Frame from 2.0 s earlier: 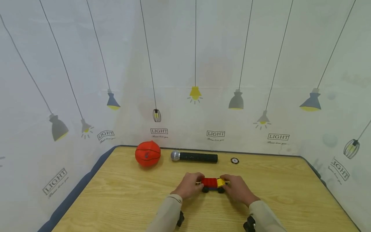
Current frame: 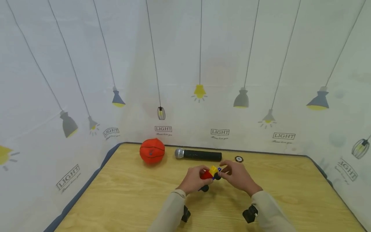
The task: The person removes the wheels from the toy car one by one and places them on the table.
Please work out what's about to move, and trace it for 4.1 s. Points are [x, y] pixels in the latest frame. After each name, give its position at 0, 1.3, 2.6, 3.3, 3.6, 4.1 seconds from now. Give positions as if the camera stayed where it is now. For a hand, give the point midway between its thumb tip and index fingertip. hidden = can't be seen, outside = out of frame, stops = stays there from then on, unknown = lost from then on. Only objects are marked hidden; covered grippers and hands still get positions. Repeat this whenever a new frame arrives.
red, yellow and blue toy truck: [211, 175] [210, 183] [208, 183] [208, 185] [208, 186] [205, 179]
small black toy wheel: [205, 188] [212, 193] [211, 194] [211, 196] [210, 196] [204, 190]
right hand: [217, 167] [212, 171] [210, 170] [211, 172] [211, 171] [218, 167]

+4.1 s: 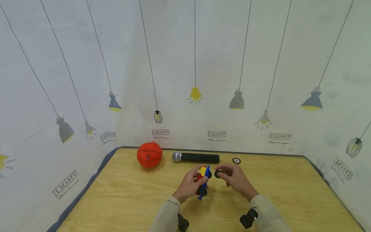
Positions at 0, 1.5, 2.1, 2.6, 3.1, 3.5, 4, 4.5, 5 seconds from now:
red, yellow and blue toy truck: [203, 181] [200, 180] [201, 178] [200, 177] [201, 175] [201, 173] stops
small black toy wheel: [217, 174] [227, 177] stops
small black toy wheel: [202, 192] [198, 191] [203, 188] [204, 186] stops
small black toy wheel: [209, 175] [206, 174] [206, 170] [204, 168] hidden hidden hidden hidden hidden
left hand: [207, 168] [204, 167] [201, 164] [200, 163] [200, 161] [201, 160] [200, 157] stops
right hand: [215, 169] [226, 173] [227, 170] [219, 164] [208, 173] [202, 178] [200, 180] stops

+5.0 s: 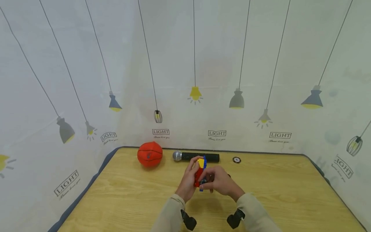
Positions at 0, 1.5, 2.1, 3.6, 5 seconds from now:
red, yellow and blue toy truck: [200, 171] [192, 173] [193, 173] [195, 173] [197, 173]
small black toy wheel: [203, 182] [222, 168] [230, 170] [236, 178] [236, 177]
left hand: [200, 156] [191, 156] [192, 157] [196, 157] [198, 159]
right hand: [199, 181] [220, 165] [228, 165] [234, 173] [233, 163]

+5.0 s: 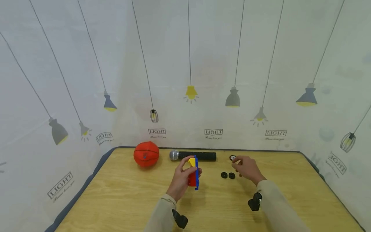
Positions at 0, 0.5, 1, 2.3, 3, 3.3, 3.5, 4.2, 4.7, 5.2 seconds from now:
red, yellow and blue toy truck: [194, 173] [194, 172] [195, 171] [197, 170] [203, 172] [206, 180] [208, 182] [205, 183] stops
small black toy wheel: hidden hidden hidden hidden [205, 182] [213, 186] [214, 187] [212, 179] [207, 172] [209, 172]
small black toy wheel: hidden hidden hidden hidden [195, 174] [199, 189] [201, 193] [202, 197] [202, 192] [206, 193]
left hand: [195, 158] [195, 157] [193, 156] [194, 155] [194, 161] [205, 170] [209, 174] [207, 173] [202, 168] [203, 162]
right hand: [230, 161] [209, 167] [200, 170] [196, 169] [203, 165] [206, 170] [207, 172] [209, 166] [205, 168] [207, 168]

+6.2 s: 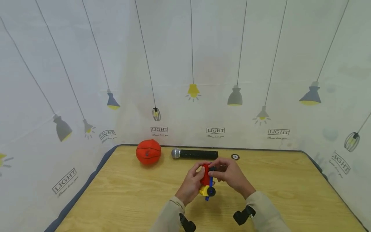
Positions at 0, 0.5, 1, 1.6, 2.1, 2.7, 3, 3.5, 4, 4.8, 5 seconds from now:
red, yellow and blue toy truck: [207, 180] [206, 184] [198, 180] [200, 179] [201, 178] [201, 177] [201, 177] [201, 176] [202, 176] [199, 174] [198, 175]
small black toy wheel: [213, 171] [213, 173] [223, 163] [237, 170] [242, 174] stops
small black toy wheel: [211, 191] [210, 195] [203, 189] [205, 188] [206, 187] [207, 187] [206, 186] [207, 186] [207, 185] [201, 184] [201, 185]
left hand: [207, 162] [209, 165] [198, 162] [199, 161] [200, 160] [201, 160] [201, 159] [201, 159] [202, 158] [197, 156] [196, 157]
right hand: [208, 167] [209, 171] [218, 160] [235, 167] [241, 171] [241, 171] [242, 171] [242, 171] [238, 165] [219, 162] [214, 164]

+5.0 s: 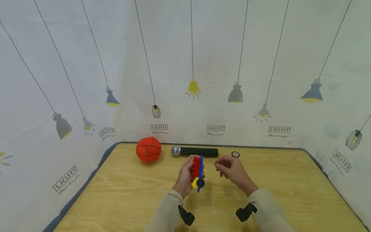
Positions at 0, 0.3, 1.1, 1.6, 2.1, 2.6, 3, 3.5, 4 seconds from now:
red, yellow and blue toy truck: [198, 173] [197, 174] [198, 173] [200, 172] [200, 173] [200, 174] [192, 177] [188, 177] [187, 178]
small black toy wheel: [201, 183] [200, 183] [202, 182] [204, 181] [204, 182] [203, 183] [205, 181] [224, 168] [237, 167]
left hand: [196, 155] [195, 155] [195, 154] [198, 153] [200, 154] [200, 155] [193, 157] [190, 158] [188, 159]
right hand: [214, 163] [207, 169] [199, 178] [199, 178] [199, 180] [199, 182] [202, 178] [220, 164] [234, 163]

